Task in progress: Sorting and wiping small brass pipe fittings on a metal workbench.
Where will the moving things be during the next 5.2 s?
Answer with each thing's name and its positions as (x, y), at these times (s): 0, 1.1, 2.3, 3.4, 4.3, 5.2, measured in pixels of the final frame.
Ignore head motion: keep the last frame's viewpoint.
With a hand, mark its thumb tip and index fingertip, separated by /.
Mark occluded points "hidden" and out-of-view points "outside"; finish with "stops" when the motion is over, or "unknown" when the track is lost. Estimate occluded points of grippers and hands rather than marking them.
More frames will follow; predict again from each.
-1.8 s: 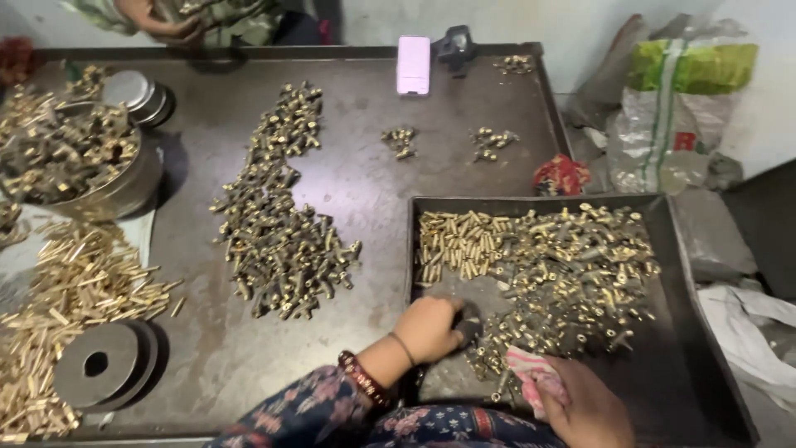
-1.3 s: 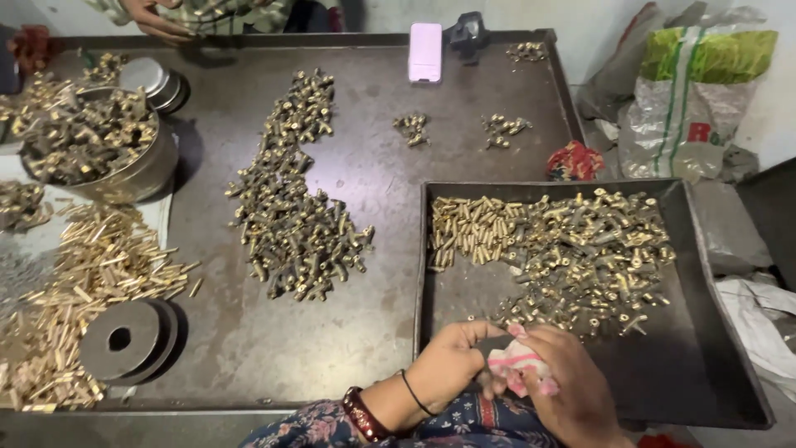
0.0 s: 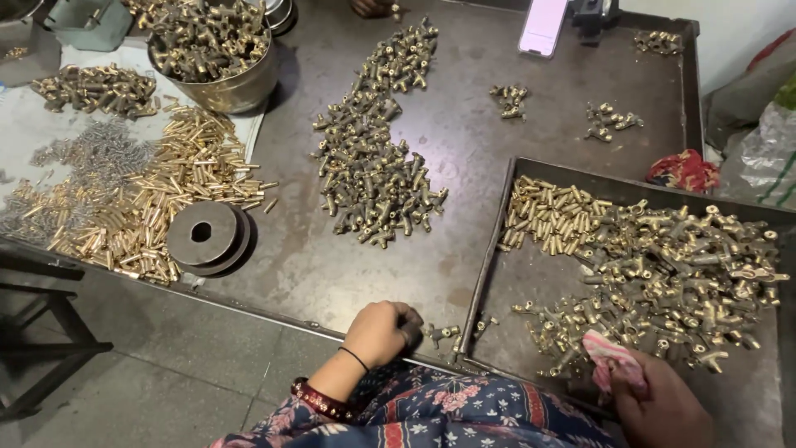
pink and white cloth: (614, 366) (611, 364) (603, 377) (578, 380) (574, 373) (572, 418)
small brass tee fitting: (442, 333) (455, 324) hidden hidden hidden hidden
left hand: (415, 333)/(417, 328) (438, 331)/(440, 316) (513, 268)/(504, 262) (543, 366)/(561, 358) (501, 342)/(496, 327) (514, 340)/(510, 327)
right hand: (616, 372)/(624, 352) (613, 377)/(621, 349) (609, 386)/(622, 363) (591, 372)/(577, 362) (581, 385)/(592, 355) outside/(560, 389)

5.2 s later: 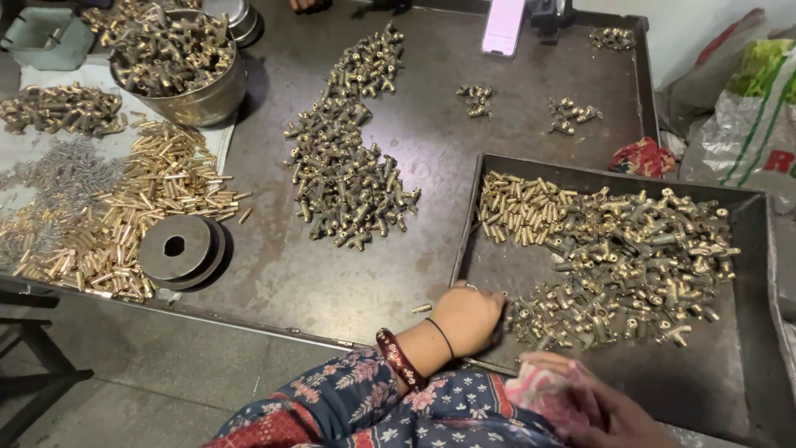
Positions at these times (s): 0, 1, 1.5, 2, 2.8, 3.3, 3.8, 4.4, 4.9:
pink and white cloth: (550, 393) (512, 364) (524, 394) (522, 355) (556, 352) (564, 354) (522, 352) (489, 363) (466, 331)
short brass pin: (422, 309) (422, 309) (422, 309) (422, 309) (424, 301) (425, 297) (441, 307) (470, 328) hidden
left hand: (494, 323)/(489, 311) (468, 326)/(483, 308) (547, 303)/(578, 317) (541, 259)/(561, 233) (453, 287)/(471, 269) (415, 300)/(415, 289) (458, 322)/(471, 306) (458, 301)/(479, 287) (448, 287)/(469, 281)
right hand: (558, 424)/(538, 366) (504, 353)/(500, 331) (511, 343)/(501, 332) (501, 343)/(490, 335) (552, 338)/(535, 334) (559, 337)/(542, 335) (515, 336)/(505, 314) (496, 362)/(487, 330) (485, 339)/(464, 300)

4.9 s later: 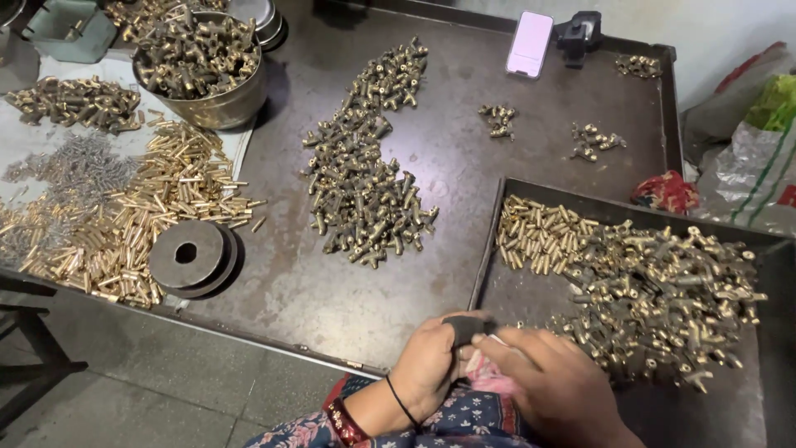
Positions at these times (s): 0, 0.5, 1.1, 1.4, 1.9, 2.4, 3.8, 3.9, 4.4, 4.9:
pink and white cloth: (490, 372) (567, 376) (562, 391) (564, 390) (569, 383) (575, 377) (590, 375) stops
left hand: (472, 322)/(491, 317) (372, 206)/(370, 171) (526, 278)/(522, 274) (523, 272)/(516, 270) (514, 284)/(513, 281) (535, 345)/(554, 337) (428, 360)/(441, 354) (434, 375)/(447, 369) (372, 315)/(384, 294) (367, 283)/(371, 273)
right hand: (510, 381)/(490, 340) (571, 374)/(562, 347) (568, 393)/(569, 368) (568, 390)/(568, 366) (571, 380)/(573, 356) (581, 353)/(570, 333) (589, 371)/(595, 359) (590, 372)/(597, 360) (589, 374)/(597, 360) (585, 374)/(591, 360)

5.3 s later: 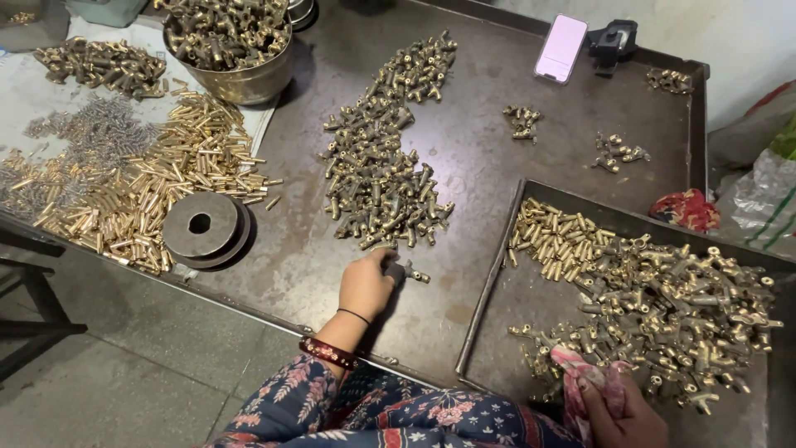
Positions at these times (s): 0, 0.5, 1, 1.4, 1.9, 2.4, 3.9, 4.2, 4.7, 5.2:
pink and white cloth: (591, 388) (585, 388) (570, 387) (585, 407) outside (618, 432) (528, 421) (606, 359) (587, 346) (587, 340)
small brass tee fitting: (415, 274) (436, 278) hidden hidden hidden hidden hidden hidden hidden hidden
small brass tee fitting: hidden hidden hidden hidden (512, 288) (535, 343) (546, 351) (481, 331) (437, 298) (437, 298)
left hand: (395, 271)/(396, 257) (418, 268)/(426, 245) (497, 246)/(504, 232) (526, 334)/(522, 331) (504, 303)/(516, 288) (524, 345)/(536, 336) (548, 326)/(567, 325) (484, 334)/(496, 327) (518, 327)/(549, 309) (503, 339)/(534, 331)
right hand: (590, 386)/(597, 374) (585, 387)/(588, 372) (574, 387)/(596, 368) (631, 399)/(618, 390) outside (601, 405)/(579, 403) (517, 374)/(510, 373) (573, 381)/(585, 386) (582, 375)/(596, 378) (588, 359)/(599, 367)

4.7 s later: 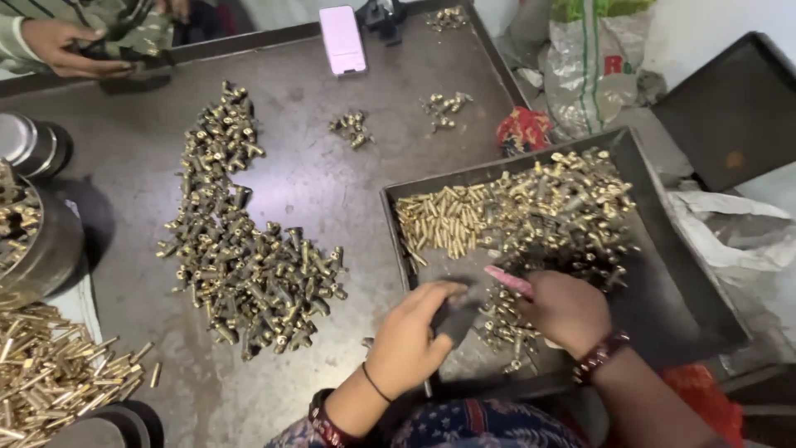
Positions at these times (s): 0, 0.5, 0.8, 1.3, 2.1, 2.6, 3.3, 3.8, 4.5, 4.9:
pink and white cloth: (511, 283) (510, 274) (503, 276) (565, 337) (518, 347) (467, 349) (479, 403) (467, 393) (487, 404) (508, 402)
small brass tee fitting: hidden hidden hidden (448, 320) (464, 295) (442, 333) (458, 359) (450, 358) (473, 345) hidden
left hand: (447, 332)/(460, 298) (443, 349)/(462, 322) (434, 348)/(438, 295) (441, 303)/(452, 290) (447, 285)/(461, 278) (464, 298)/(487, 303) (454, 284)/(484, 287) (442, 281)/(463, 280) (501, 287)/(520, 279) (525, 278)/(552, 275)
right hand: (522, 310)/(533, 303) (520, 289)/(531, 288) (510, 298)/(519, 293) (535, 331)/(533, 328) (494, 343)/(489, 339) (464, 352)/(468, 335) (446, 375)/(449, 352) (449, 376)/(456, 366) (462, 384)/(462, 383) (497, 363)/(497, 328)

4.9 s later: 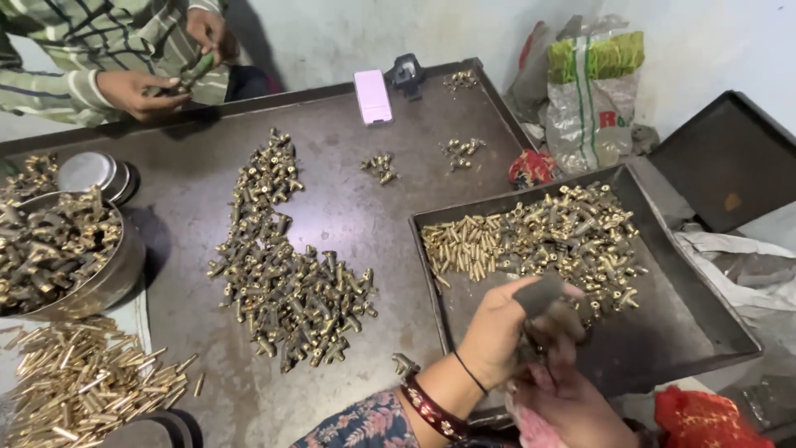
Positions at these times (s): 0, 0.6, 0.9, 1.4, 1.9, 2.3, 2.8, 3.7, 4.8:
pink and white cloth: (532, 421) (548, 367) (530, 374) (537, 414) (574, 405) (563, 380) (630, 390) (555, 392) (558, 402)
small brass tee fitting: hidden hidden hidden (533, 372) (463, 370) hidden hidden hidden hidden
left hand: (542, 294)/(567, 290) (559, 283)/(580, 255) (558, 278)/(575, 272) (524, 356)/(535, 346) (462, 374)/(468, 352) (404, 389)/(407, 363) (506, 341)/(507, 317) (505, 345)/(504, 333) (602, 300)/(629, 286)
right hand: (520, 381)/(517, 349) (519, 368)/(518, 376) (515, 387)/(511, 380) (524, 410)/(515, 414) (556, 404)/(543, 401) (551, 400)/(537, 395) (624, 366)/(601, 360) (548, 392)/(536, 372) (517, 387)/(524, 391)

